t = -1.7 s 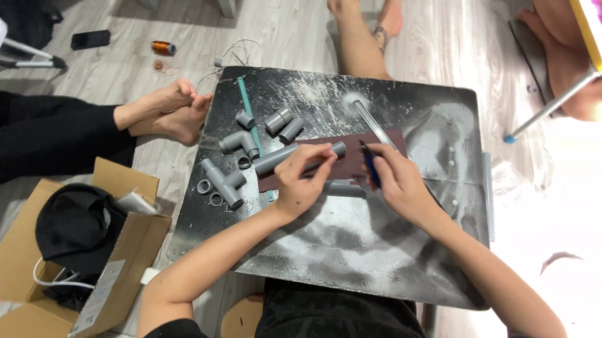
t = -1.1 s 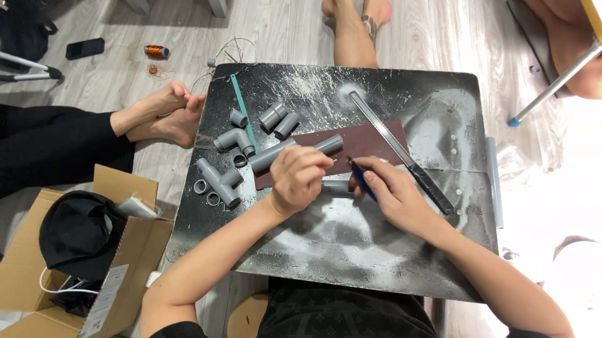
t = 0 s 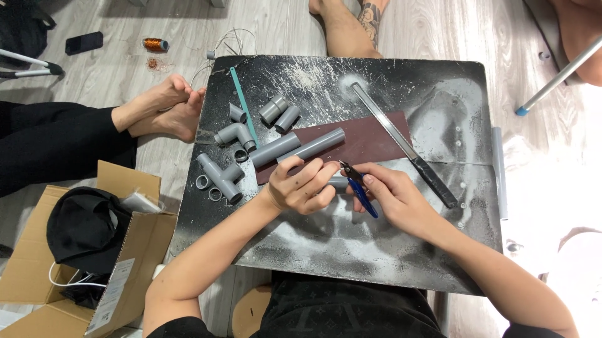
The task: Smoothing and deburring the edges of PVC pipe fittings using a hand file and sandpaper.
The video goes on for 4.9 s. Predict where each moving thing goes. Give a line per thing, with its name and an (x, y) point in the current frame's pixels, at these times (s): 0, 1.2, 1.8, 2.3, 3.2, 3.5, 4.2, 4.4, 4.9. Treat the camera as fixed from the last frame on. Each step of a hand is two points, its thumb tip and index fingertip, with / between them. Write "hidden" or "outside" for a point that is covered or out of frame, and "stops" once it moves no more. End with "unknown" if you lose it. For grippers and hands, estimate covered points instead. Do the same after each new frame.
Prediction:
left hand: (339, 166)/(329, 186) (327, 179)/(327, 188) (330, 170)/(326, 185) (332, 169)/(329, 183) (340, 160)/(334, 159) stops
right hand: (371, 174)/(342, 174) (368, 165)/(354, 196) (367, 174)/(338, 180) (364, 172)/(345, 192) (363, 171)/(346, 189) (363, 169)/(352, 192) (365, 173)/(341, 180) (363, 173)/(340, 181) (366, 170)/(345, 177)

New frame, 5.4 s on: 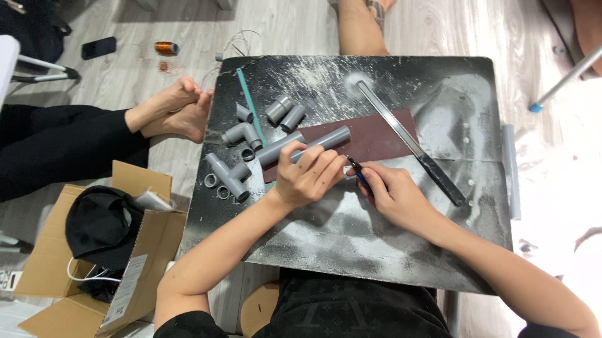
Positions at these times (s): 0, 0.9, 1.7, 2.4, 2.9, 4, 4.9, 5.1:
blue-handled flush cutters: (360, 176) (363, 174) (362, 175) (362, 170) (364, 166) (366, 170) (380, 154) (378, 155)
left hand: (346, 161)/(339, 156) (351, 162)/(346, 159) (342, 160)/(337, 155) (345, 150)/(344, 151) (343, 151)/(341, 154) (336, 153)/(333, 158) (330, 151)/(337, 150) (328, 150)/(332, 153)
right hand: (368, 167)/(351, 181) (372, 171)/(362, 185) (366, 165)/(364, 191) (369, 167)/(361, 180) (370, 167)/(360, 172) (367, 169)/(357, 171) (376, 157)/(369, 145) (375, 158)/(368, 145)

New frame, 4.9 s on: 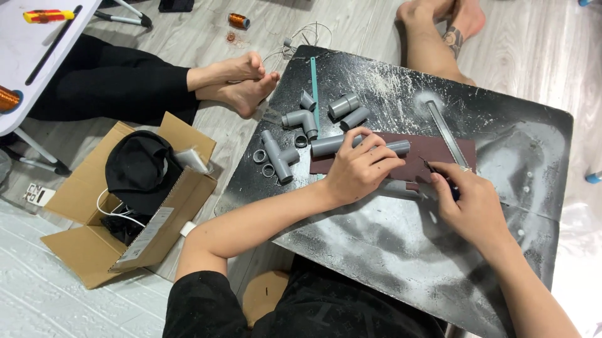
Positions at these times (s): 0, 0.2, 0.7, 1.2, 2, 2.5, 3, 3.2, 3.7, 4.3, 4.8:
blue-handled flush cutters: (442, 177) (440, 176) (447, 173) (451, 173) (452, 172) (449, 179) (448, 175) (448, 178) (460, 166) (446, 184) (425, 188)
left hand: (393, 160)/(402, 161) (392, 158)/(396, 162) (398, 164)/(399, 165) (395, 162)/(394, 160) (400, 170)/(398, 173) (399, 170)/(398, 174) (398, 166)/(398, 167) (398, 164)/(397, 166) (398, 158)/(397, 161) (402, 161)/(399, 163) (405, 168)/(402, 169)
right hand: (438, 178)/(433, 165) (437, 179)/(432, 164) (443, 175)/(440, 159) (444, 172)/(443, 158) (454, 181)/(449, 159) (449, 183)/(444, 160) (442, 176)/(449, 146) (440, 181)/(445, 164) (449, 173)/(464, 141) (436, 177)/(437, 173) (425, 186)/(422, 169)

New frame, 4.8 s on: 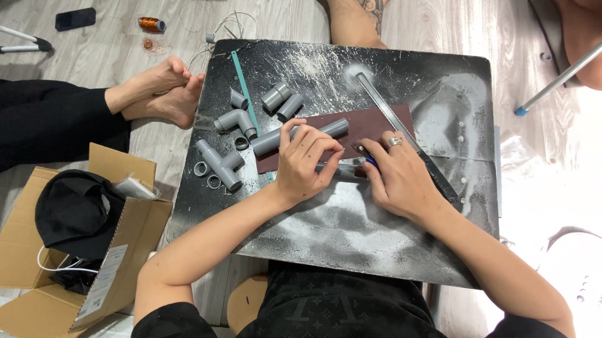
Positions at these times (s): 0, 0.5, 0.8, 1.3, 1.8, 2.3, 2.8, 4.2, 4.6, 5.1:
blue-handled flush cutters: (367, 161) (363, 163) (364, 163) (375, 157) (362, 179) (365, 186) (372, 179) (372, 191) (382, 162) (375, 161)
gray PVC pipe with slanted end: (342, 172) (342, 172) (342, 172) (342, 172) (328, 181) (330, 189) (341, 180) (346, 198) (346, 188) (344, 187)
left hand: (342, 147)/(340, 149) (343, 148)/(341, 149) (344, 148)/(341, 150) (318, 128)/(319, 131) (299, 151)/(302, 153) (299, 153)/(300, 153) (292, 160)/(296, 162) (336, 156)/(329, 158) (337, 143)/(344, 139) (345, 149)/(348, 138)
right hand: (365, 160)/(361, 144) (357, 167)/(353, 146) (357, 166)/(355, 146) (366, 155)/(367, 141) (356, 184)/(350, 169) (356, 189)/(352, 177) (373, 183)/(361, 169) (365, 201)/(361, 186) (375, 169)/(366, 145) (367, 163)/(364, 136)

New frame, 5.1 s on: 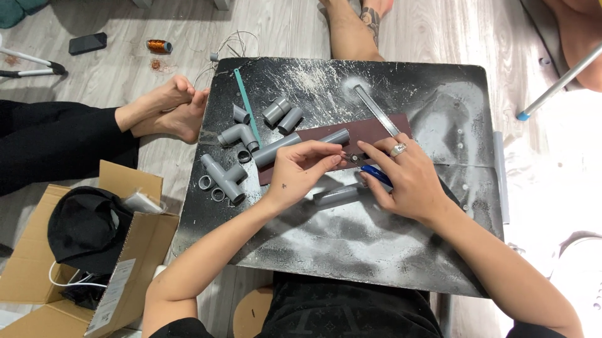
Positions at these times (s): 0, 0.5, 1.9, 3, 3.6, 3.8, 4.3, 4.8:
blue-handled flush cutters: (371, 168) (369, 168) (362, 169) (381, 135) stops
gray PVC pipe with slanted end: (340, 195) (338, 175) (338, 151) (338, 152) (337, 152) (338, 151) (337, 153) (331, 152)
left hand: (340, 158)/(343, 147) (341, 159)/(343, 144) (341, 162)/(342, 154) (351, 181)/(341, 183) (331, 160)/(327, 129) (331, 162)/(328, 130) (332, 163)/(329, 131) (324, 163)/(333, 129)
right hand: (362, 171)/(358, 145) (362, 169)/(358, 149) (364, 166)/(361, 145) (386, 139)/(376, 157) (386, 137)/(372, 150) stops

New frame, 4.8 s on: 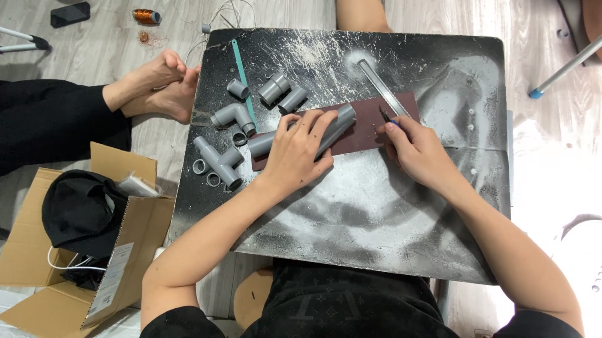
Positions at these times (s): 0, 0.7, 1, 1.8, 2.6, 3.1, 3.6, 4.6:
blue-handled flush cutters: (390, 122) (389, 156) (386, 156) (389, 129) (375, 162) (388, 144) (387, 142) (390, 140)
long gray PVC pipe: (334, 121) (328, 118) (327, 118) (327, 118) (321, 125) stops
left hand: (326, 148)/(336, 111) (332, 147)/(334, 127) (332, 146)/(334, 127) (329, 145)/(333, 123) (352, 147)/(352, 147) (323, 115)/(323, 101) (381, 279)/(414, 297) (418, 274)/(413, 271)
right hand: (393, 125)/(381, 134) (380, 160)/(384, 139) (378, 159)/(383, 143) (392, 115)/(384, 142) (362, 163)/(365, 145) (379, 144)/(384, 129) (377, 143)/(385, 126) (379, 139)/(385, 123)

